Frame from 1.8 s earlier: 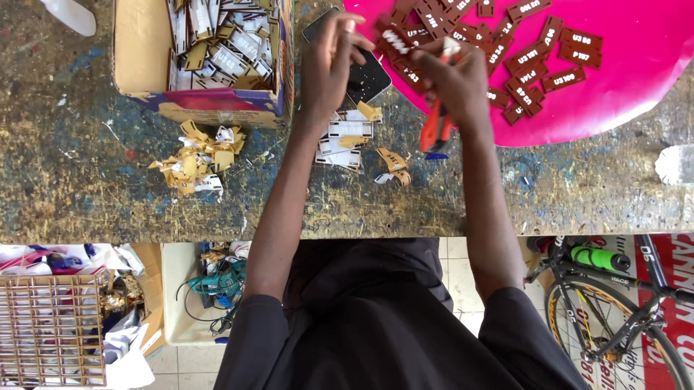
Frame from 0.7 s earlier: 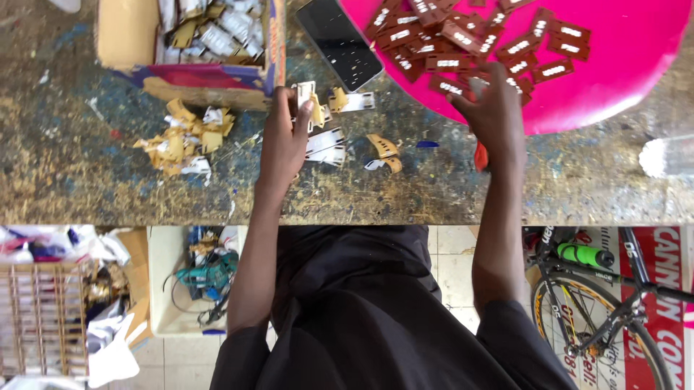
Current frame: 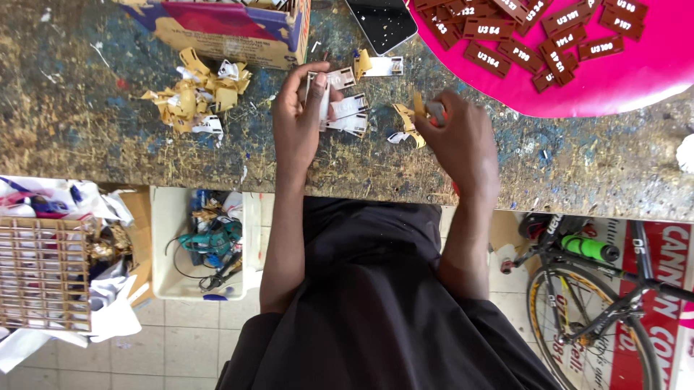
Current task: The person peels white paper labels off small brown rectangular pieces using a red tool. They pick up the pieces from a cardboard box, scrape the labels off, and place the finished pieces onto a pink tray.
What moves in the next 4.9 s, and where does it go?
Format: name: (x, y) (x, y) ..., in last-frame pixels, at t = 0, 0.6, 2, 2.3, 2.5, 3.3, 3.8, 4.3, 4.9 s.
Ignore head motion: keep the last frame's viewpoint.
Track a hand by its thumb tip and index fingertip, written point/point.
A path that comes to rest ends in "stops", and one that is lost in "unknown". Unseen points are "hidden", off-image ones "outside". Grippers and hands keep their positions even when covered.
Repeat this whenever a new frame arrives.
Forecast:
red utility knife: (445, 146) (426, 156) (385, 171) (389, 167) (400, 175) hidden hidden hidden hidden
brown tag marked U3 150: (320, 104) (358, 109) (221, 123) (333, 136) (349, 130) (338, 123) (343, 125) (344, 128) (347, 130)
curled tan paper scraps: (412, 119) (397, 103) hidden hidden hidden hidden hidden hidden hidden
white paper label: (320, 104) (358, 109) (221, 123) (333, 136) (349, 130) (338, 123) (343, 125) (344, 128) (347, 130)
left hand: (322, 78)/(327, 67) (381, 115)/(378, 109) (234, 109)/(211, 99) (327, 130)/(321, 111) (346, 134)/(350, 114) (357, 136)/(356, 114) (361, 138)/(364, 117) (361, 140)/(364, 119) (365, 142)/(369, 126)
right hand: (417, 116)/(433, 122) (393, 117)/(404, 107) (389, 131)/(384, 124) (392, 136)/(389, 132) (390, 145)/(379, 154) (381, 132)/(372, 146) (385, 134)/(375, 149) (387, 135)/(376, 151) (385, 140)/(377, 155)

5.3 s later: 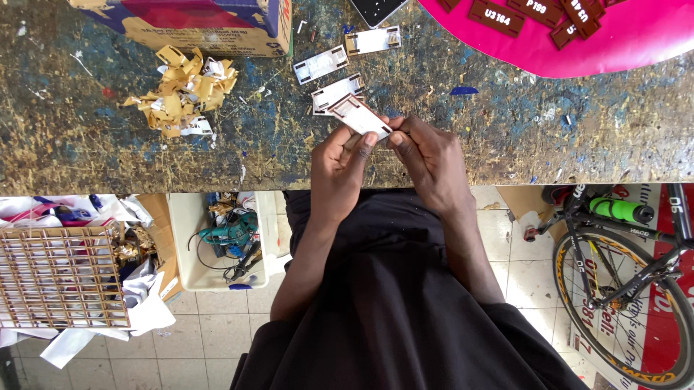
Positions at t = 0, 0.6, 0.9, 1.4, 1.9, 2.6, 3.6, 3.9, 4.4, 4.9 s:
red utility knife: hidden hidden hidden (399, 127) (406, 161) (367, 184) (391, 141) (396, 140) (385, 151) (387, 156)
brown tag marked U3 150: (360, 118) (369, 114) (363, 108) (367, 110) (371, 113) (323, 107) (310, 105) (347, 102) (362, 99) (367, 104)
white paper label: (360, 118) (369, 114) (359, 110) (362, 108) (377, 117) (326, 188) (236, 61) stops
left hand: (382, 127)/(390, 120) (367, 124)/(360, 108) (358, 116)/(352, 111) (367, 117)/(363, 89) (358, 116)/(376, 74) (285, 104)/(318, 77) (278, 114)/(302, 82) (311, 100)/(346, 81) (337, 102)/(360, 76) (347, 106)/(368, 82)
right hand: (394, 127)/(387, 141) (405, 113)/(406, 127) (384, 121)/(387, 133) (381, 120)/(388, 121) (396, 126)/(397, 138) (336, 188)/(341, 189) (351, 104)/(374, 94) (376, 91)/(386, 96) (389, 108)/(372, 116) (388, 104)/(376, 120)

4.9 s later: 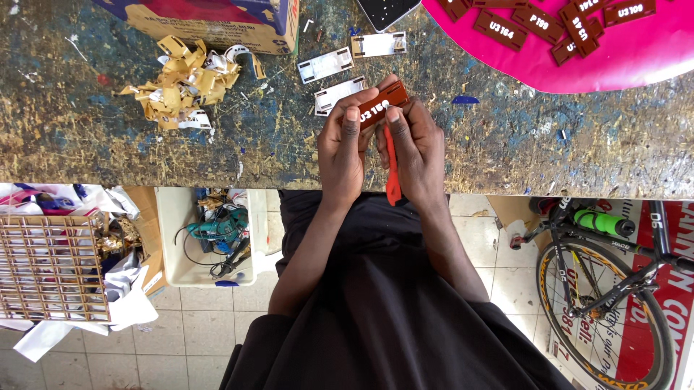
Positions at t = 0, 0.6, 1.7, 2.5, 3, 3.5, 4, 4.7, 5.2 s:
brown tag marked U3 150: (375, 108) (378, 111) (373, 116) (376, 117) (381, 119) (378, 119) (387, 116) (354, 99) (359, 106)
left hand: (355, 109)/(377, 86) (357, 113)/(379, 96) (347, 119)/(373, 102) (353, 120)/(376, 104) (360, 122)/(383, 107) (363, 121)/(387, 109) (364, 131)/(386, 116) (331, 115)/(348, 88) (328, 115)/(348, 88)
right hand: (396, 110)/(382, 124) (395, 113)/(382, 126) (396, 120)/(383, 129) (394, 119)/(382, 128) (401, 119)/(386, 128) (402, 122)/(384, 127) (405, 119)/(383, 119) (363, 131)/(382, 114) (379, 124)/(365, 127)

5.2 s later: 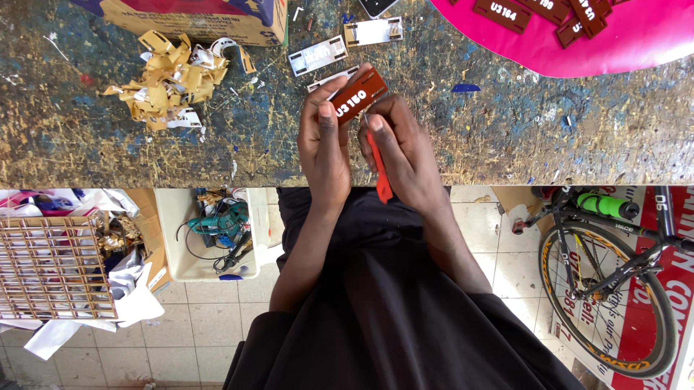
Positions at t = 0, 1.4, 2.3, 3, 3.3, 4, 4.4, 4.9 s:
brown tag marked U3 150: (354, 100) (369, 115) (370, 114) (350, 102) (351, 104) (357, 108) (360, 110) (362, 114)
left hand: (321, 111)/(341, 81) (342, 123)/(366, 102) (340, 122)/(363, 100) (315, 127)/(340, 87) (317, 124)/(347, 82) (321, 119)/(347, 90) (325, 117)/(351, 87) (330, 121)/(356, 94)
right hand: (375, 119)/(360, 123) (384, 118)/(369, 134) (385, 119)/(368, 132) (366, 127)/(367, 135) (369, 127)/(374, 115) (371, 124)/(364, 132) (365, 122)/(361, 129) (372, 129)/(362, 135)

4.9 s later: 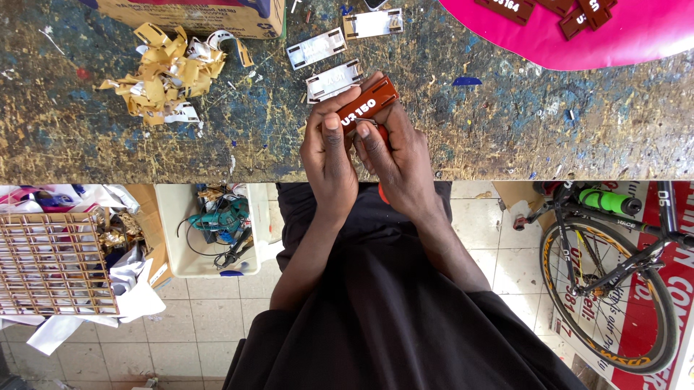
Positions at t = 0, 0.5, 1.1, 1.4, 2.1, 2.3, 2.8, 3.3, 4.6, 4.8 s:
brown tag marked U3 150: (361, 108) (365, 108) (365, 113) (366, 112) (367, 111) (365, 110) (349, 94) (350, 91) (342, 92) (326, 90)
left hand: (328, 116)/(355, 88) (332, 119)/(358, 95) (332, 122)/(359, 98) (334, 120)/(360, 95) (334, 121)/(361, 96) (333, 122)/(355, 92) (314, 117)/(332, 73) (318, 113)/(332, 62) (311, 97)/(335, 62) (298, 94)/(330, 66)
right hand: (371, 124)/(361, 130) (368, 123)/(360, 129) (373, 126)/(363, 135) (379, 126)/(368, 128) (375, 122)/(365, 129) (374, 125)/(364, 136) (353, 154)/(346, 143) (353, 149)/(358, 144) (359, 143)/(336, 124) (362, 145)/(358, 135)

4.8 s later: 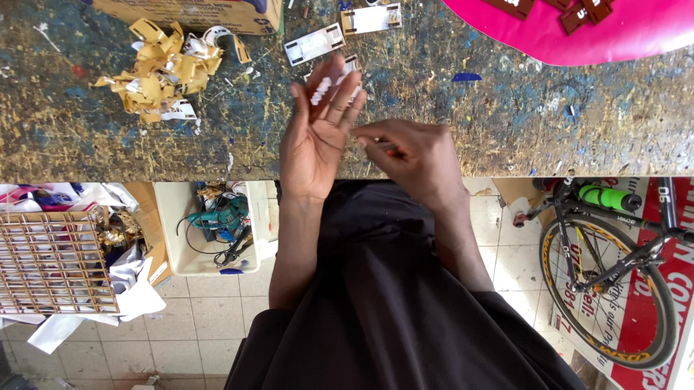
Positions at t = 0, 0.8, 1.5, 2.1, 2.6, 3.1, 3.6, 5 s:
red utility knife: (390, 153) (394, 157) (395, 131) (395, 143) (395, 154) (410, 128) (417, 132) (380, 198)
brown tag marked U3 150: (323, 87) (342, 99) (326, 84) (332, 92) (336, 102) (350, 105) (350, 100) (329, 151)
tan backing paper: hidden (342, 99) (326, 84) (332, 92) (336, 102) (350, 105) (346, 101) (341, 167)
left hand: (295, 91)/(327, 62) (352, 102)/(366, 84) (353, 100)/(358, 81) (364, 107)/(367, 88) (367, 118)/(371, 97) (370, 118)/(369, 95) (348, 101)/(337, 96) (290, 151)/(336, 127)
right hand: (359, 142)/(356, 132) (366, 127)/(375, 110) (381, 106)/(368, 116) (380, 110)/(370, 131) (389, 119)/(379, 139) (393, 106)/(388, 122) (380, 114)/(398, 112) (359, 187)/(371, 192)

